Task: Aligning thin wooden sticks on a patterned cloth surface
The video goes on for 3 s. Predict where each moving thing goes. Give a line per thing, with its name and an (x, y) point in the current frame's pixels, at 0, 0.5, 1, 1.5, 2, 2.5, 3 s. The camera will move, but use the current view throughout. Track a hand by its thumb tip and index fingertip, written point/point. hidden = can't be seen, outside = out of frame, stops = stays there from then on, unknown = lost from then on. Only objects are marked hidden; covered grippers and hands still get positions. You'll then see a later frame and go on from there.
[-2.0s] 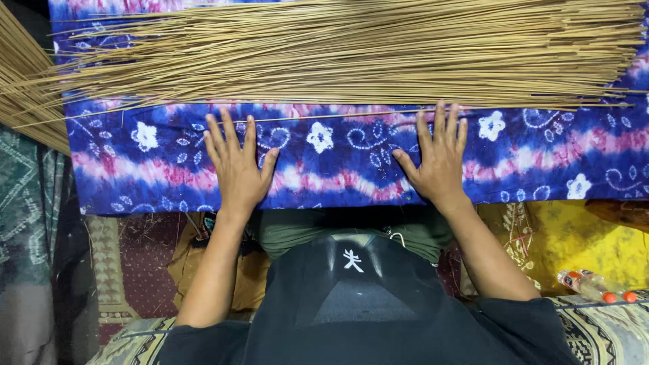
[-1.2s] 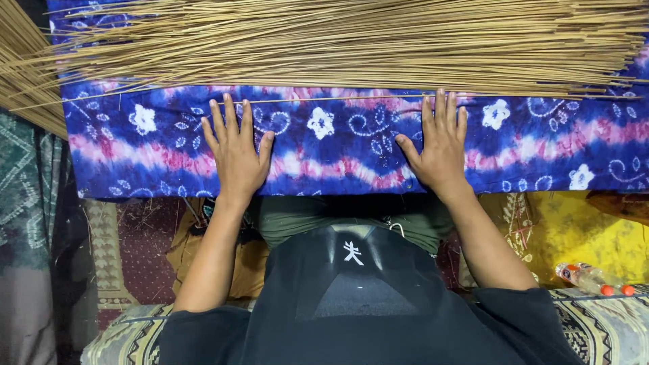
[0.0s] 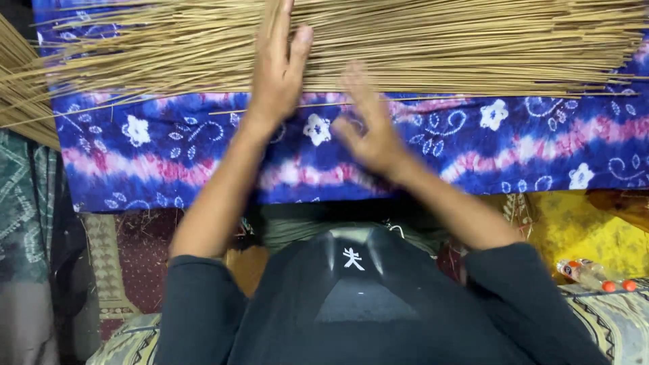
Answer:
left hand: (305, 32)/outside (282, 9)/outside (278, 0)/outside (268, 18)/outside (283, 79)/(275, 51) (263, 55)/(262, 48) (242, 35)/(244, 20)
right hand: (331, 123)/(339, 74) (404, 17)/outside outside (405, 31)/outside (408, 29)/outside (409, 27)/outside (416, 27)/outside

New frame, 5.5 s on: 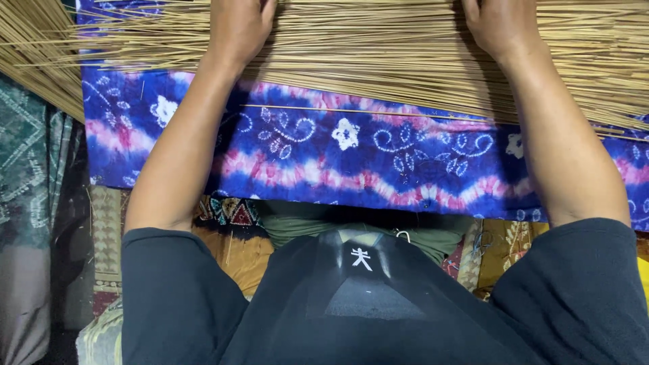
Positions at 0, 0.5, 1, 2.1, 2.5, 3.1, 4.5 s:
long thin wooden stick: hidden hidden outside (513, 197) (483, 194) (471, 190) (455, 181)

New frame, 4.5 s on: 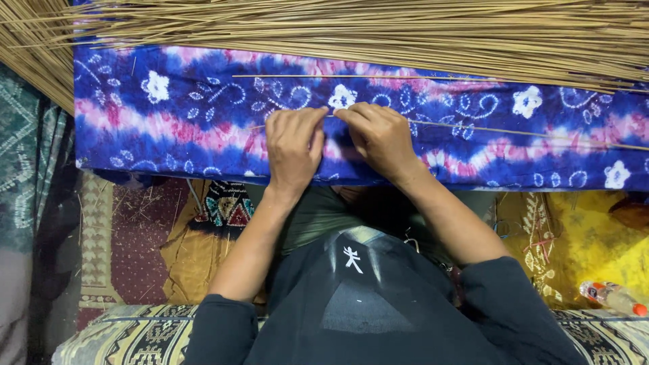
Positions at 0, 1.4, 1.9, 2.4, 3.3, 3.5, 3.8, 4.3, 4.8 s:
long thin wooden stick: (456, 126) (436, 109) (406, 106) (380, 108) (352, 109) (338, 112) (329, 108) (323, 107) (310, 114)
left hand: (318, 125)/(327, 110) (323, 115)/(324, 107) (328, 111)/(326, 105) (334, 113)/(332, 108) (328, 115)/(331, 109) (343, 118)/(346, 109) (333, 117)/(338, 106) (337, 117)/(345, 106) (339, 114)/(344, 110)
right hand: (351, 120)/(339, 115) (359, 111)/(351, 108) (360, 110)/(352, 105) (361, 113)/(354, 107) (368, 111)/(358, 104) (364, 115)/(353, 109) (371, 113)/(361, 105) (370, 113)/(358, 105) (365, 116)/(358, 108)

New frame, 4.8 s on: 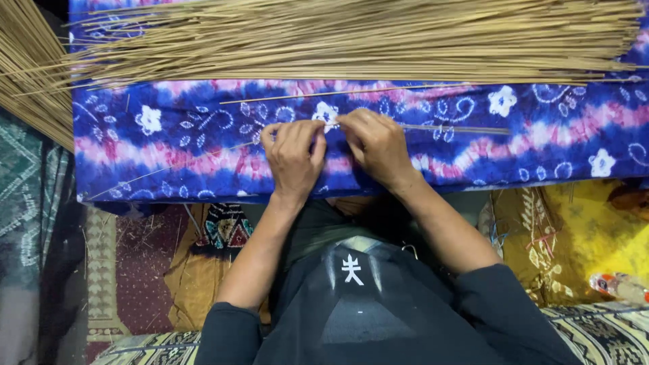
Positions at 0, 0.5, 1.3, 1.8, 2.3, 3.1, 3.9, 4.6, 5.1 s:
long thin wooden stick: (292, 132) (287, 135) (268, 131) (263, 136) (260, 139) (241, 143) (240, 152) (218, 151) (179, 129)
left hand: (320, 129)/(324, 125) (325, 129)/(330, 124) (325, 125)/(323, 121) (342, 132)/(334, 131) (336, 131)/(340, 127) (341, 130)/(354, 121) (335, 131)/(349, 119) (343, 134)/(353, 120) (337, 132)/(346, 114)
right hand: (345, 128)/(337, 122) (349, 126)/(339, 123) (359, 121)/(356, 116) (355, 133)/(353, 129) (360, 128)/(360, 122) (374, 122)/(362, 119) (382, 119)/(367, 114) (377, 125)/(363, 122) (371, 125)/(360, 118)

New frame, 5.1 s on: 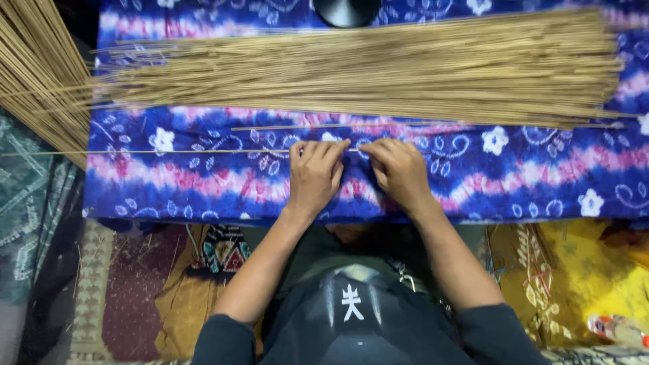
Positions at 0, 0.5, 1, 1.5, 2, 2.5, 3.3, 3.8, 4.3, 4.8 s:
long thin wooden stick: (193, 151) (196, 171) (195, 179) (206, 188) (195, 176) (188, 168) (214, 176) (231, 169) (228, 167) (247, 166)
left hand: (340, 161)/(350, 145) (341, 159)/(351, 150) (345, 161)/(355, 150) (345, 163)/(358, 150) (352, 161)/(355, 151) (357, 168)/(361, 156) (349, 162)/(358, 156) (355, 162)/(362, 157) (349, 158)/(365, 147) (346, 157)/(363, 144)
right hand: (372, 156)/(362, 150) (373, 154)/(361, 148) (373, 154)/(365, 148) (381, 155)/(368, 149) (380, 154)/(370, 149) (383, 153)/(391, 162) (383, 160)/(378, 150) (384, 157)/(381, 151) (401, 148)/(391, 145) (410, 149)/(396, 144)

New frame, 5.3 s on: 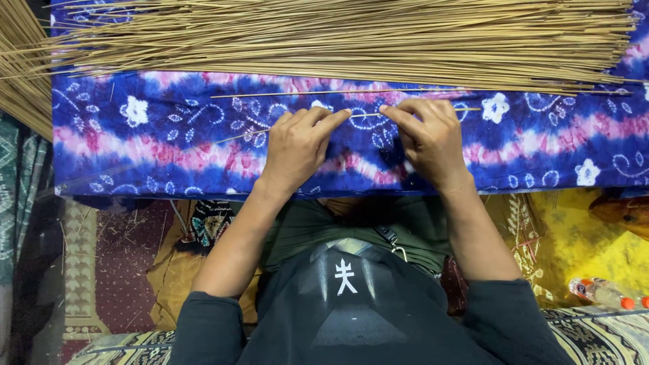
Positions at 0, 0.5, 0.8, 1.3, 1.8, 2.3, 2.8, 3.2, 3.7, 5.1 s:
long thin wooden stick: (253, 133) (263, 124) (268, 120) (287, 118) (312, 120) (326, 123) (334, 123) (347, 121) (363, 117) (373, 109)
left hand: (328, 127)/(349, 113) (323, 124)/(342, 110) (315, 123)/(335, 108) (313, 124)/(333, 105) (322, 125)/(338, 110) (326, 131)/(342, 111) (330, 129)/(343, 109) (329, 130)/(344, 118) (323, 130)/(340, 116) (311, 128)/(326, 114)
right hand: (399, 119)/(384, 111) (396, 117)/(383, 111) (409, 108)/(393, 105) (413, 106)/(400, 102) (401, 113)/(389, 109) (392, 116)/(378, 111) (380, 119)/(369, 117) (370, 123)/(358, 119) (365, 120)/(356, 117) (357, 113)/(344, 111)

